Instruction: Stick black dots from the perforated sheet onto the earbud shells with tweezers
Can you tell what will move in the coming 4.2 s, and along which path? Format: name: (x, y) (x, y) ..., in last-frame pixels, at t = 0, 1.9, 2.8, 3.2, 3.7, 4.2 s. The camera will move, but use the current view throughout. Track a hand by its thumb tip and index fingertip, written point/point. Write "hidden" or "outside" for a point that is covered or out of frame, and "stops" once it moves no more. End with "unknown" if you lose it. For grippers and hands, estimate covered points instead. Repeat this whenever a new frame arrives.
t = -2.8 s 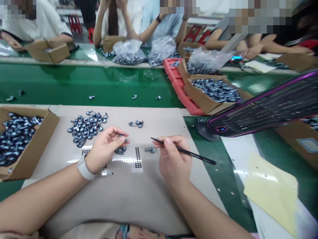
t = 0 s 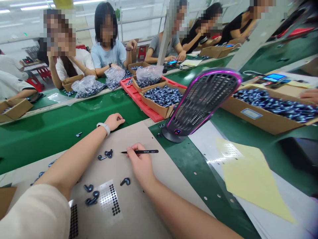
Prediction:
black tweezers: (140, 152) hidden outside outside outside outside
pair of blue earbud shells: hidden (71, 220) (80, 231) (80, 232) (79, 234) (78, 237)
left hand: (124, 115)/(122, 118) (73, 219)/(83, 202) (88, 224)/(94, 215) (88, 224)/(94, 217) (89, 227)/(93, 219) (91, 229)/(91, 224)

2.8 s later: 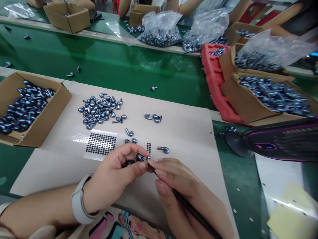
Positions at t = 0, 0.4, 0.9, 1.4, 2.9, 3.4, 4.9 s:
black tweezers: (183, 200) (183, 202) (183, 202) (181, 204) (182, 211) (182, 212) (184, 215)
left hand: (150, 161)/(149, 157) (150, 161)/(149, 158) (150, 163)/(151, 159) (151, 165)/(152, 163) (151, 169)/(152, 165) (152, 170)/(153, 164) (148, 167)/(150, 164)
right hand: (158, 179)/(153, 172) (159, 182)/(154, 174) (159, 182)/(154, 174) (157, 185)/(151, 179) (160, 186)/(156, 184) (159, 186)/(152, 184) (159, 188)/(152, 189)

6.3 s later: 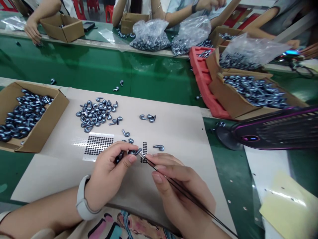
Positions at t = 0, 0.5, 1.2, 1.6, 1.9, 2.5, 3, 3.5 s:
black tweezers: (184, 191) (179, 192) (174, 193) (174, 192) (175, 190) (191, 194) (189, 192) (181, 177)
left hand: (136, 153)/(137, 149) (139, 158)/(136, 155) (139, 158)/(136, 155) (138, 159)/(137, 156) (138, 159)/(137, 155) (138, 160)/(138, 157) (140, 160)/(138, 156) (140, 162)/(138, 158)
right hand: (153, 174)/(156, 171) (150, 173)/(150, 173) (149, 173)/(147, 173) (149, 173)/(147, 172) (147, 172)/(148, 172) (153, 173)/(154, 173) (152, 172)/(153, 173) (156, 168)/(160, 168)

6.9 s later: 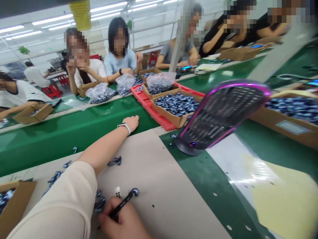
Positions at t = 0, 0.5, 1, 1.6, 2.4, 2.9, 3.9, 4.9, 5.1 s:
black tweezers: hidden (118, 208) (118, 209) outside outside (125, 194) (123, 197) outside outside
blue earbud shell: (75, 149) (75, 149) (79, 172) (88, 226) (87, 229) (94, 204) (89, 214) (88, 225) (88, 225)
left hand: (139, 126)/(137, 121) (107, 157)/(107, 156) (85, 144)/(82, 144) (92, 225)/(88, 216) (92, 228)/(91, 220) (96, 205)/(97, 197) (95, 213)/(97, 208) (93, 228)/(95, 221) (93, 229)/(96, 222)

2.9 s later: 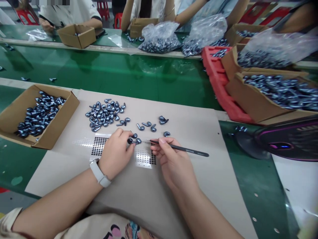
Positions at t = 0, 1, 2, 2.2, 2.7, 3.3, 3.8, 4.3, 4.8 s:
black tweezers: (179, 148) (175, 149) (183, 181) (184, 181) (184, 162) (180, 148) (179, 147) (180, 148) (208, 187)
blue earbud shell: (131, 141) (134, 144) (134, 150) (133, 151) (136, 152) (142, 144) (146, 142) (150, 147) (150, 147)
left hand: (132, 142)/(134, 138) (138, 147)/(141, 144) (134, 155)/(140, 152) (134, 155)/(140, 152) (136, 156)/(141, 152) (136, 147)/(141, 143) (139, 140)/(144, 142) (144, 147)/(151, 146) (147, 152)/(150, 146)
right hand: (158, 136)/(160, 141) (156, 139)/(158, 142) (151, 166)/(154, 166) (151, 166)/(154, 166) (161, 153)/(165, 154) (165, 136)/(166, 141) (164, 136)/(165, 140) (164, 137)/(165, 141) (166, 165)/(172, 165)

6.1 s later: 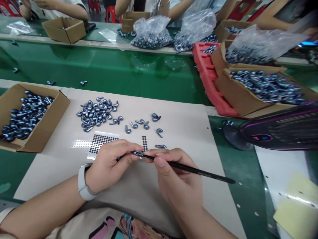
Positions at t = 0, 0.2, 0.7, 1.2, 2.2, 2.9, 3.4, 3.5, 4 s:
black tweezers: (185, 168) (178, 161) (180, 165) (201, 192) (192, 198) (175, 211) (185, 205) (186, 206) (188, 206)
right hand: (156, 157)/(161, 158) (157, 156)/(160, 156) (156, 158)/(162, 157) (155, 168)/(159, 168) (156, 171)/(155, 173) (148, 172)/(144, 175) (153, 175)/(152, 179) stops

